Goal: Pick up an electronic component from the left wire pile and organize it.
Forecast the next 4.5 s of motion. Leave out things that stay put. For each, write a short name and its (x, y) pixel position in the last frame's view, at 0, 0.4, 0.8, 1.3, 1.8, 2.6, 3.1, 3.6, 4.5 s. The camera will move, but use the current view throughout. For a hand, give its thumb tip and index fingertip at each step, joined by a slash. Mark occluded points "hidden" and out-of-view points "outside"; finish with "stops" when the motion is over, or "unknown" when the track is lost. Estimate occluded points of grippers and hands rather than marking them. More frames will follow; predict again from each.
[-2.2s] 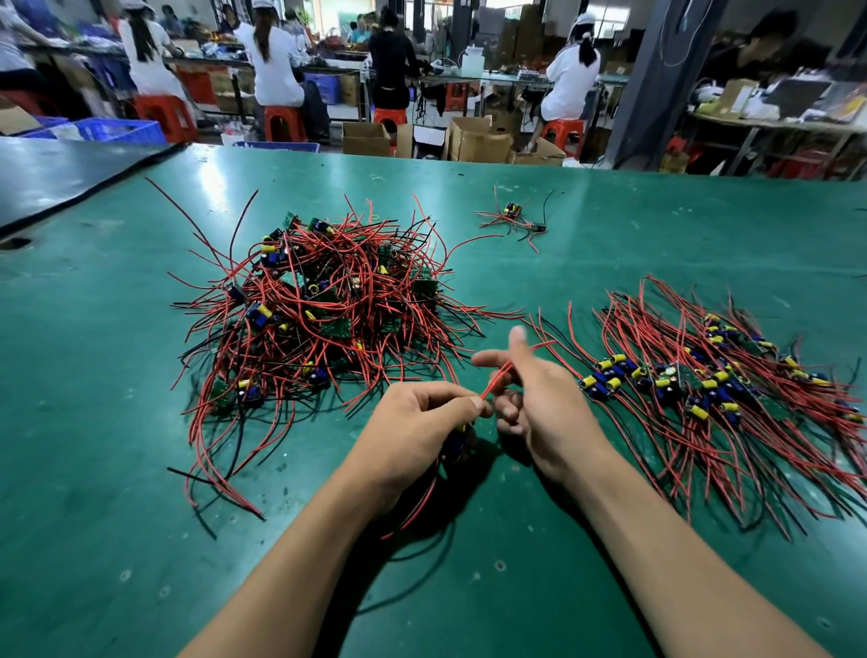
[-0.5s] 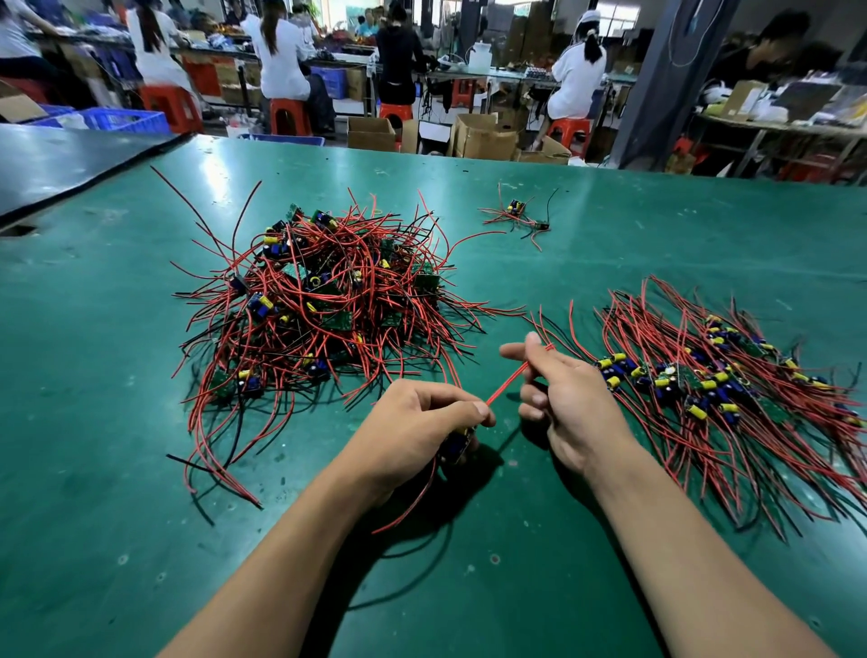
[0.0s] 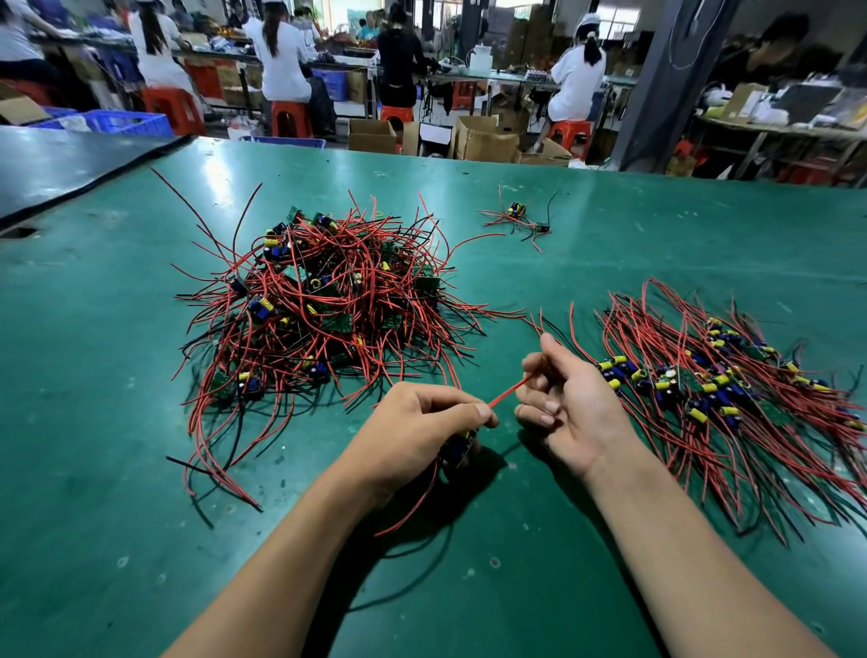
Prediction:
small circuit board with red and black wires: (458, 448) (448, 387) (443, 369) (467, 375) (489, 413) (470, 426) (466, 438) (467, 437) (462, 444)
left hand: (484, 410)/(493, 425) (437, 346)/(444, 359) (433, 344)/(435, 358) (449, 355)/(473, 384) (490, 429)/(479, 400) (480, 400)/(497, 411) (486, 412)/(498, 436) (484, 401)/(504, 417) (489, 414)/(497, 437)
right hand: (543, 328)/(518, 357) (451, 390)/(456, 410) (452, 371)/(478, 413) (486, 355)/(499, 406) (469, 368)/(446, 374) (462, 366)/(440, 402) (470, 366)/(443, 401) (459, 364)/(454, 411) (531, 333)/(532, 373)

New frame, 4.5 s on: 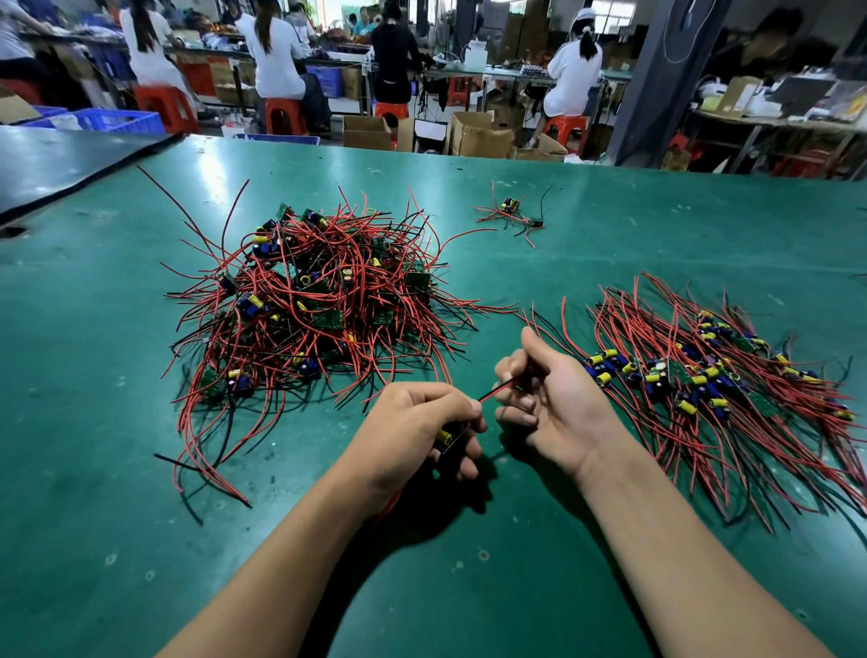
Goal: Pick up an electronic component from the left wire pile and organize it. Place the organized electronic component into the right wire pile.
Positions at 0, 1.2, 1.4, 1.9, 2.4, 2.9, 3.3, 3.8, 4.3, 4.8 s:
small circuit board with red and black wires: (451, 438) (456, 450) (457, 451) (452, 447) (452, 450) (456, 429) (458, 399) (560, 379) (566, 378) (574, 376)
left hand: (477, 407)/(485, 430) (483, 417)/(495, 435) (485, 420)/(496, 437) (477, 413)/(487, 430) (482, 422)/(489, 443) (463, 375)/(483, 395) (406, 330)/(469, 362) (421, 337)/(472, 367) (417, 340)/(463, 365) (415, 342)/(458, 363)
right hand: (521, 326)/(521, 367) (487, 342)/(455, 376) (505, 335)/(474, 362) (526, 320)/(486, 357) (520, 332)/(502, 359) (536, 309)/(488, 354) (470, 344)/(468, 353) (529, 366)/(549, 336) (492, 379)/(507, 350) (443, 306)/(448, 302)

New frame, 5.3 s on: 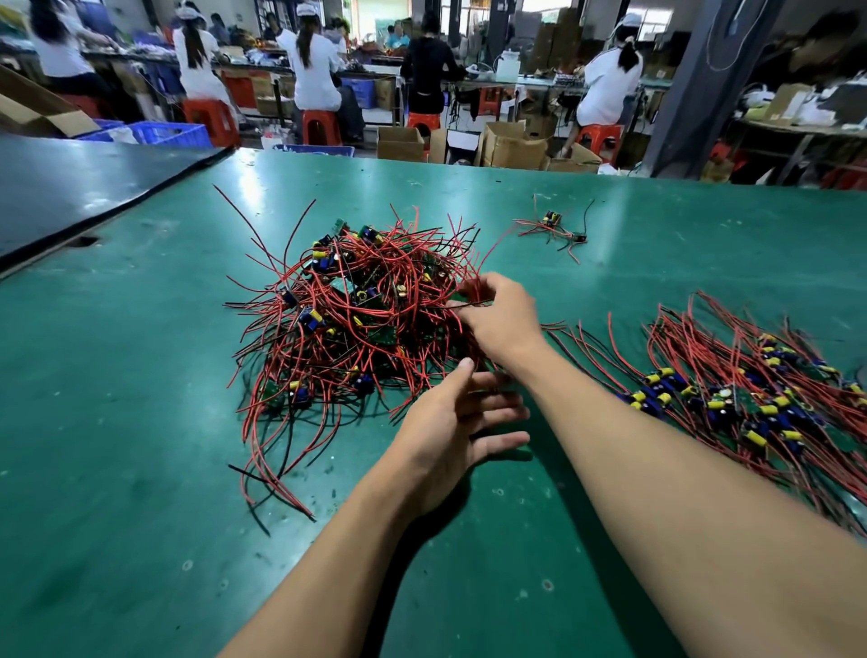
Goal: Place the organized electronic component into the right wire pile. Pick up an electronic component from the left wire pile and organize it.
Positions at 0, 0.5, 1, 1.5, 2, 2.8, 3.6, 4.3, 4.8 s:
small circuit board with red and black wires: (470, 293) (529, 406) (519, 415) (504, 401) (510, 427) (518, 456) (517, 468) (509, 469) (507, 471)
left hand: (469, 362)/(510, 383) (496, 372)/(507, 387) (516, 390)/(492, 389) (490, 389)/(487, 387) (502, 397)/(523, 395) (533, 421)/(543, 427) (546, 438)/(552, 442) (541, 426)/(552, 436) (541, 434)/(546, 454)
right hand: (450, 307)/(462, 294) (521, 389)/(517, 383) (526, 394)/(515, 385) (578, 340)/(540, 384) (523, 403)/(512, 402) (527, 396)/(503, 399) (518, 396)/(490, 427) (517, 392)/(505, 428) (581, 351)/(550, 376)

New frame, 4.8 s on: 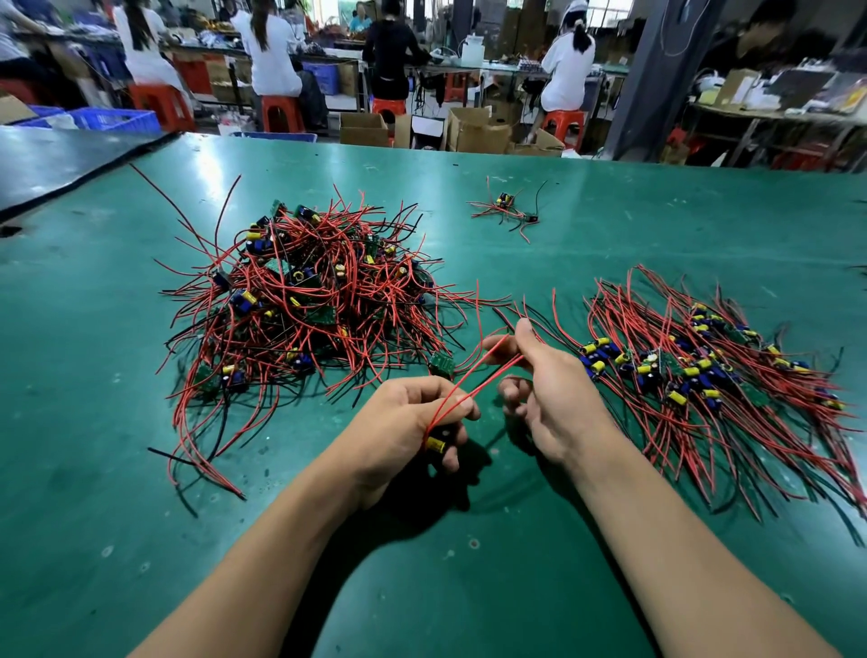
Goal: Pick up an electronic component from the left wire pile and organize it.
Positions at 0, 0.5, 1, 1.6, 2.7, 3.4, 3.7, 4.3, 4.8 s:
small circuit board with red and black wires: (439, 440) (434, 435) (430, 439) (442, 445) (427, 377) (461, 382) (462, 371) (478, 380) (473, 380)
left hand: (471, 402)/(473, 420) (466, 390)/(470, 403) (469, 402)/(471, 419) (479, 406)/(484, 422) (414, 349)/(407, 347) (446, 351)/(457, 390) (454, 366)/(451, 367) (458, 382)/(461, 370) (479, 414)/(466, 366)
right hand: (514, 322)/(483, 347) (472, 337)/(440, 355) (484, 329)/(465, 360) (528, 310)/(515, 351) (451, 347)/(451, 358) (506, 314)/(475, 326) (495, 323)/(478, 325) (467, 338)/(455, 365) (478, 329)/(468, 363)

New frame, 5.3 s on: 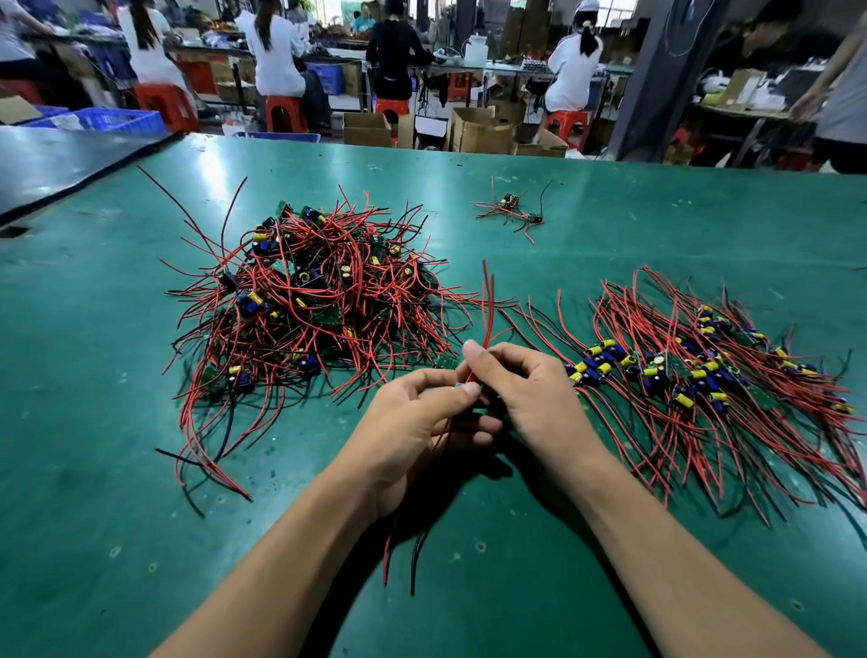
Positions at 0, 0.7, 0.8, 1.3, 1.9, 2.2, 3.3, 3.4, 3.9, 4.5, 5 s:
small circuit board with red and black wires: (471, 404) (456, 430) (454, 435) (466, 440) (460, 439) (466, 445) (463, 447) (464, 448) (452, 414) (475, 366) (527, 372)
left hand: (481, 390)/(468, 383) (467, 380)/(480, 403) (467, 380)/(483, 400) (481, 401)/(489, 419) (472, 400)/(484, 414) (486, 410)/(493, 427) (491, 413)/(495, 435) (492, 414)/(496, 436) (439, 350)/(472, 382) (407, 328)/(451, 340) (447, 363)/(451, 374)
right hand: (463, 343)/(458, 380) (451, 354)/(438, 386) (448, 357)/(428, 390) (499, 329)/(458, 371) (476, 343)/(446, 372) (535, 326)/(522, 342) (538, 321)/(538, 351) (533, 325)/(551, 354) (515, 313)/(475, 342) (473, 367)/(477, 347) (500, 367)/(506, 340)

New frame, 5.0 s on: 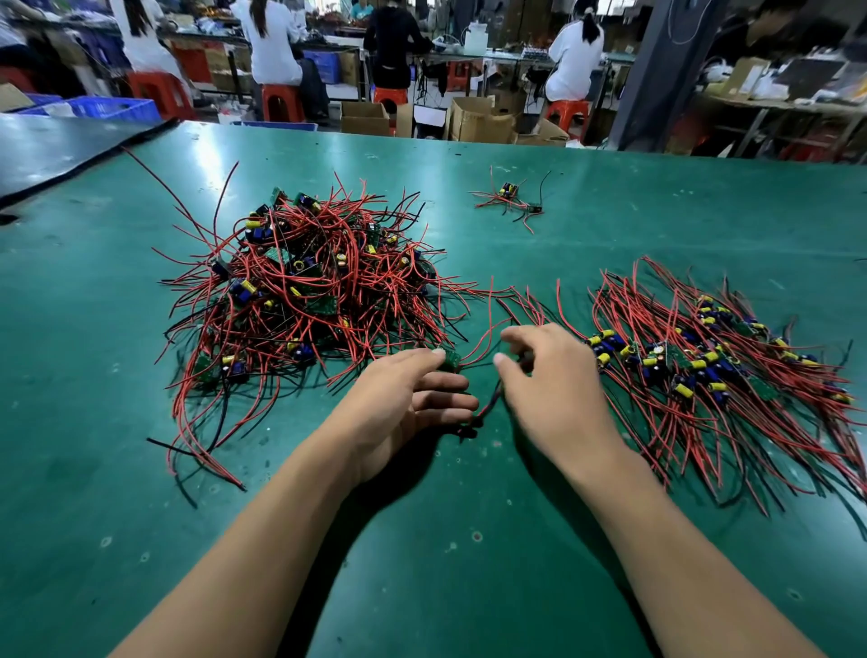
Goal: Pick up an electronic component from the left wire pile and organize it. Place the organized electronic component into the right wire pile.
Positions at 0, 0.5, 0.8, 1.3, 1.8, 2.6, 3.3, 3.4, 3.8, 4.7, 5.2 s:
small circuit board with red and black wires: (526, 361) hidden hidden hidden hidden (539, 360) (575, 357) (575, 357) (575, 357) hidden hidden
small green circuit board with curled red wires: (450, 361) (489, 374) (522, 373) (499, 307) (464, 343) (441, 367) (451, 408) (453, 413) (456, 397) (461, 391) (471, 383)
left hand: (444, 352)/(449, 363) (450, 365)/(468, 371) (448, 369)/(465, 373) (447, 365)/(463, 371) (452, 330)/(474, 355) (442, 347)/(454, 355) (475, 385)/(486, 390) (475, 387)/(488, 384) (468, 379)/(478, 373) (468, 365)/(480, 385) (479, 397)/(482, 370)
right hand: (498, 357)/(505, 329) (475, 380)/(491, 361) (503, 375)/(535, 376) (511, 299)/(489, 315) (468, 328)/(454, 372) (515, 344)/(522, 351) (450, 353)/(449, 358) (458, 343)/(463, 349) (470, 335)/(488, 348) (475, 324)/(486, 337) (483, 326)/(500, 308)

